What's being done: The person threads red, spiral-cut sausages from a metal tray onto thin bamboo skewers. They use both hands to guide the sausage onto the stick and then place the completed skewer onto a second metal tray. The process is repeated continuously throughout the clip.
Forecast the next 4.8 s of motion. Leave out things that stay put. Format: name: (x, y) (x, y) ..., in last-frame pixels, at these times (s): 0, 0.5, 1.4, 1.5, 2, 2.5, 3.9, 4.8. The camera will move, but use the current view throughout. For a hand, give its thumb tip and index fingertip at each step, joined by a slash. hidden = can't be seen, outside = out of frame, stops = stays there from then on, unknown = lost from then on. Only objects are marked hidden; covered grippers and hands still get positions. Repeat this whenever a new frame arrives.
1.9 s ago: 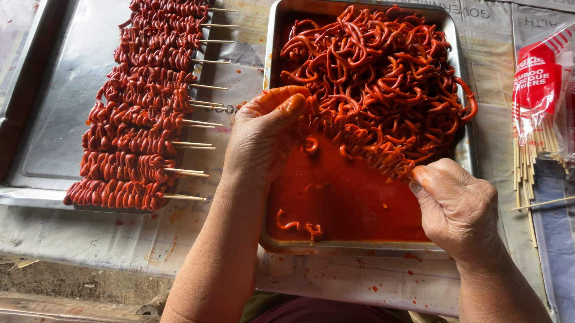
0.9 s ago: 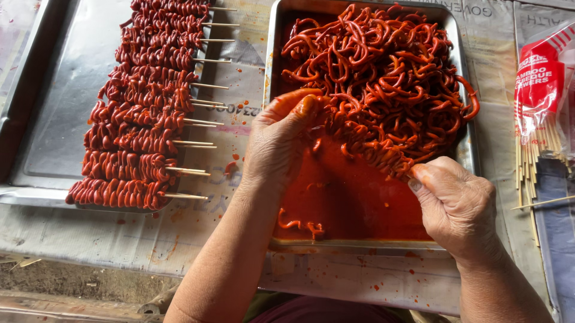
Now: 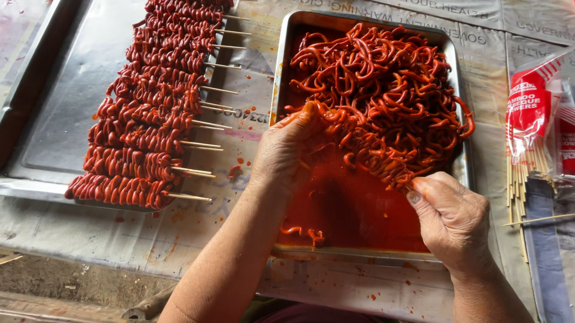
left hand: (310, 109)/(319, 110) (315, 110)/(321, 108) (309, 111)/(312, 109) (305, 109)/(308, 107) (309, 111)/(308, 104) (317, 114)/(314, 106) (333, 124)/(335, 112) (321, 133)/(332, 122)

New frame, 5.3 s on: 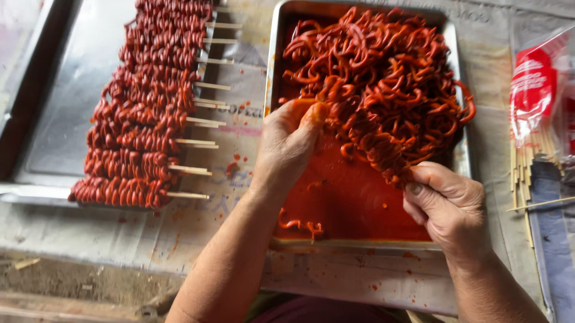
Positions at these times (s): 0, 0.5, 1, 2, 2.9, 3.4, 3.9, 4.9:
bamboo skewer full of red sausage: (364, 139) (373, 132) (368, 136) (355, 144) (359, 146) (354, 137) (353, 139) (173, 45)
left hand: (316, 114)/(327, 108) (331, 114)/(332, 87) (334, 119)/(344, 110) (321, 130)/(320, 138) (330, 122)/(331, 100) (336, 127)/(334, 104) (352, 139)/(353, 119) (364, 192)/(367, 126)
right hand: (412, 186)/(406, 172) (428, 188)/(416, 175) (425, 193)/(414, 180) (412, 196)/(398, 190) (401, 191)/(400, 185) (399, 193)/(397, 180) (390, 196)/(390, 185) (284, 72)/(272, 77)

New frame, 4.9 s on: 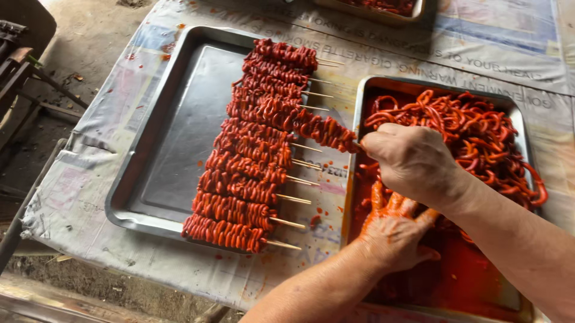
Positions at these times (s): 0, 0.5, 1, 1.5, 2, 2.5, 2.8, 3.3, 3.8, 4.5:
bamboo skewer full of red sausage: (305, 124) (261, 113) (260, 127) (264, 126) stops
red sausage strand: hidden hidden hidden hidden hidden hidden hidden (428, 211) (404, 210) (408, 220)
left hand: (437, 260)/(446, 198) (442, 252)/(445, 190) (443, 249)/(441, 187) (443, 248)/(447, 196) (403, 205)/(430, 185) (421, 187)/(430, 186) (446, 177)/(463, 173) (421, 278)/(425, 269) (386, 203)/(387, 202) (408, 208)/(405, 201)
right hand: (388, 150)/(376, 153) (325, 129)/(317, 131) (328, 141)/(320, 140) (333, 139)/(345, 133) outside outside outside outside outside outside

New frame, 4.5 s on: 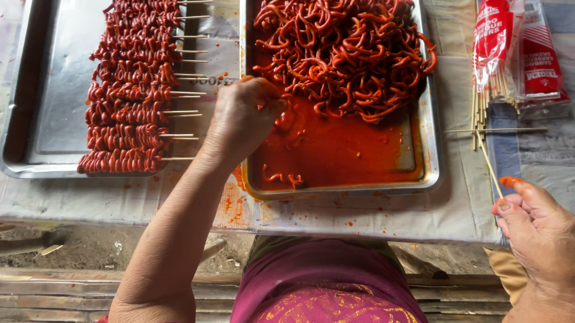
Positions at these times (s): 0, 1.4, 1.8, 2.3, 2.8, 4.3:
thin bamboo skewer: (491, 169) (329, 106) (328, 108) (328, 107) (326, 101) (327, 106)
red sausage strand: (284, 112) (297, 90) (299, 89) (304, 89) (315, 104) (306, 100)
left hand: (283, 101)/(279, 95) (289, 78)/(294, 73) (290, 78)/(294, 72) (304, 83)/(301, 71) (295, 88)/(315, 98) (293, 98)/(298, 88)
right hand: (504, 206)/(503, 187) (363, 126)/(358, 116) (360, 127)/(353, 116) (358, 131)/(350, 120) (359, 126)/(352, 116) (358, 127)/(356, 121)

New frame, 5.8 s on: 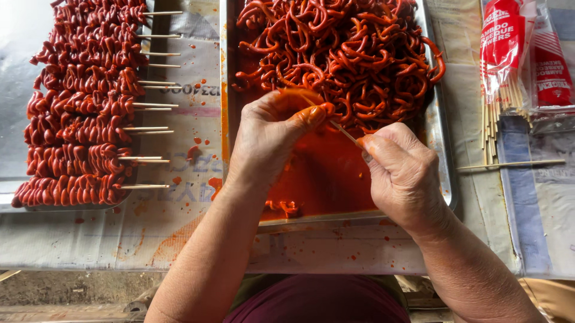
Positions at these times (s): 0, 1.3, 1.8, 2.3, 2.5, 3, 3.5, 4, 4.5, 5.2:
thin bamboo skewer: (336, 126) (339, 130) (339, 129) (338, 131) (337, 130) (332, 130) (322, 115) (351, 108) (388, 55) (393, 50)
red sausage strand: (322, 117) (318, 119) (318, 117) (319, 120) (319, 119) (325, 115) (351, 130) (372, 127) (409, 98) (414, 97)
left hand: (320, 111)/(320, 103) (302, 104)/(305, 105) (294, 95)/(303, 92) (298, 105)/(302, 103) (297, 100)/(310, 100) (309, 105)/(316, 100) (342, 126)/(347, 121) (318, 109)/(322, 93) (285, 100)/(284, 91) (285, 60)/(285, 44)
right hand: (368, 148)/(363, 143) (379, 150)/(369, 143) (372, 147)/(370, 142) (374, 150)/(368, 144) (371, 149)/(366, 142) (365, 152)/(357, 143) (378, 152)/(365, 145) (402, 144)/(395, 140) (428, 118)/(428, 115) (433, 117)/(432, 111)

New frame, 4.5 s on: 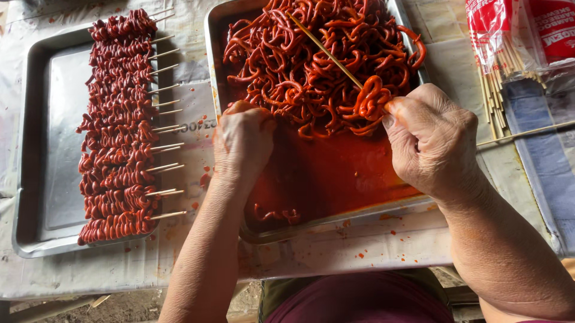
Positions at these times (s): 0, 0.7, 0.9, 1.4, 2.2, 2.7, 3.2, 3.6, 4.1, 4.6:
thin bamboo skewer: (340, 66) (344, 59) (369, 37) (357, 69) (294, 132) (297, 134) (295, 126) (297, 129) (303, 130) (299, 124)
red sausage strand: (371, 99) (377, 96) (398, 80) (390, 99) (335, 149) (336, 147) (333, 144) (333, 146) (335, 142) (335, 139)
red sausage strand: hidden hidden hidden hidden (254, 118) (255, 120) (266, 125) (257, 122) (263, 126) (257, 114)
left hand: (272, 122)/(270, 115) (242, 97)/(239, 83) (218, 74)/(217, 52) (273, 119)/(273, 107) (235, 107)/(240, 96) (248, 110)/(245, 100) (247, 106)/(266, 116) (238, 107)/(247, 102) (253, 106)/(258, 105) (245, 106)/(250, 103)
right hand: (396, 113)/(392, 110) (402, 110)/(397, 106) (416, 100)/(417, 98) (407, 113)/(406, 108) (354, 154)/(350, 151) (356, 154)/(350, 150) (356, 150)/(347, 146) (353, 153)/(346, 150) (354, 148)/(348, 142) (354, 146)/(349, 141)

